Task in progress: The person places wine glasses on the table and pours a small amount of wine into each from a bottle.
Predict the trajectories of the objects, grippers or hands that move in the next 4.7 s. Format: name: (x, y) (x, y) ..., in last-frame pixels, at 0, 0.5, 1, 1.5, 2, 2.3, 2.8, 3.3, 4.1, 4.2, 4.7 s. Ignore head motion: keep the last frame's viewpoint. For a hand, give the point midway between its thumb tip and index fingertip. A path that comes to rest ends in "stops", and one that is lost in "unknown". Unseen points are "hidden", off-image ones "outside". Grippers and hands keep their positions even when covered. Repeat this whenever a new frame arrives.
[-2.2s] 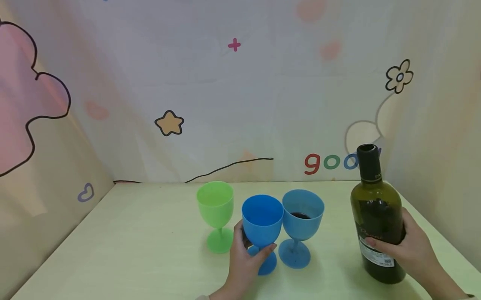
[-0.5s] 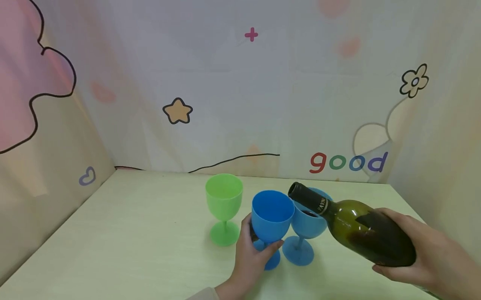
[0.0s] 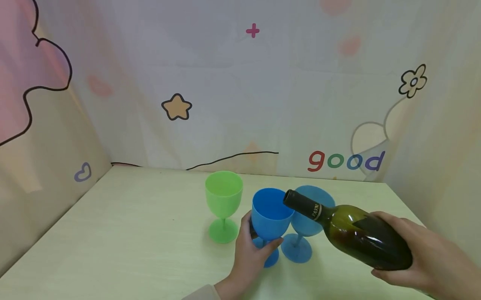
right hand: (362, 240) (364, 241) (368, 239) (367, 236) (367, 234) (367, 233) stops

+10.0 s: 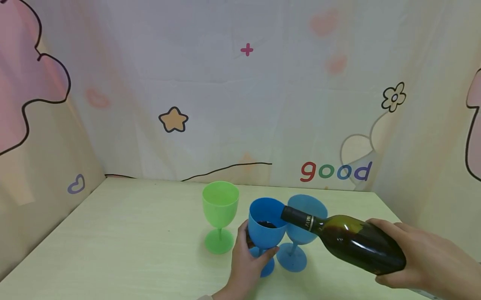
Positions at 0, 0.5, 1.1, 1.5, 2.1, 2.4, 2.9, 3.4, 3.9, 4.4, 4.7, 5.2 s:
dark green wine bottle: (358, 243) (361, 245) (358, 248) (359, 244) (371, 234) (371, 232) (365, 236) stops
left hand: (266, 224) (266, 224) (266, 223) (265, 224) (263, 228) (262, 233) (256, 236) (241, 234) (215, 220) (213, 202) (217, 200) (223, 203)
right hand: (363, 244) (364, 244) (360, 247) (358, 243) (365, 232) (364, 227) (358, 229) stops

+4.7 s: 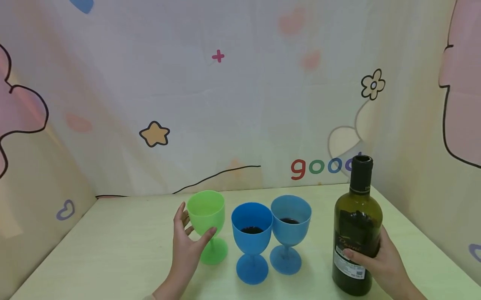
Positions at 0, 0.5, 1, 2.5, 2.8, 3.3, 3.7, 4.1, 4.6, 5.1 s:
dark green wine bottle: (356, 230) (356, 231) (356, 230) hidden (359, 230) (358, 229) (367, 226) (365, 223) (345, 236) (329, 249)
green plastic wine glass: (207, 224) (208, 227) (208, 232) (211, 249) (211, 249) (211, 249) (212, 250) (213, 252) (217, 258) (219, 261)
left hand: (204, 210) (210, 213) (211, 218) (214, 234) (214, 234) (214, 234) (215, 234) (216, 236) (219, 244) (222, 246)

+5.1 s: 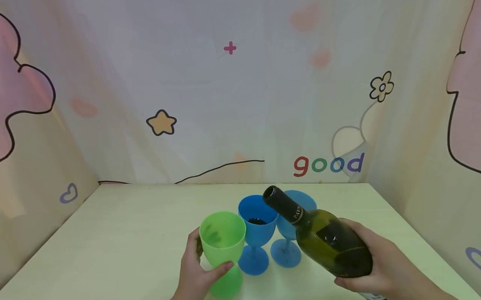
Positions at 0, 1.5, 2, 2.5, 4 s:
dark green wine bottle: (331, 243) (317, 251) (319, 246) (319, 240) (318, 232)
right hand: (328, 243) (316, 248) (319, 244) (319, 239) (318, 231)

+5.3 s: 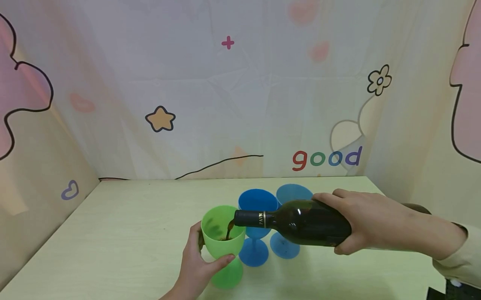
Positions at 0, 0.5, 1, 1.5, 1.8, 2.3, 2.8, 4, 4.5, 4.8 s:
dark green wine bottle: (316, 223) (316, 222) (316, 222) (316, 222) (316, 221) (316, 222) (317, 226) (317, 231) stops

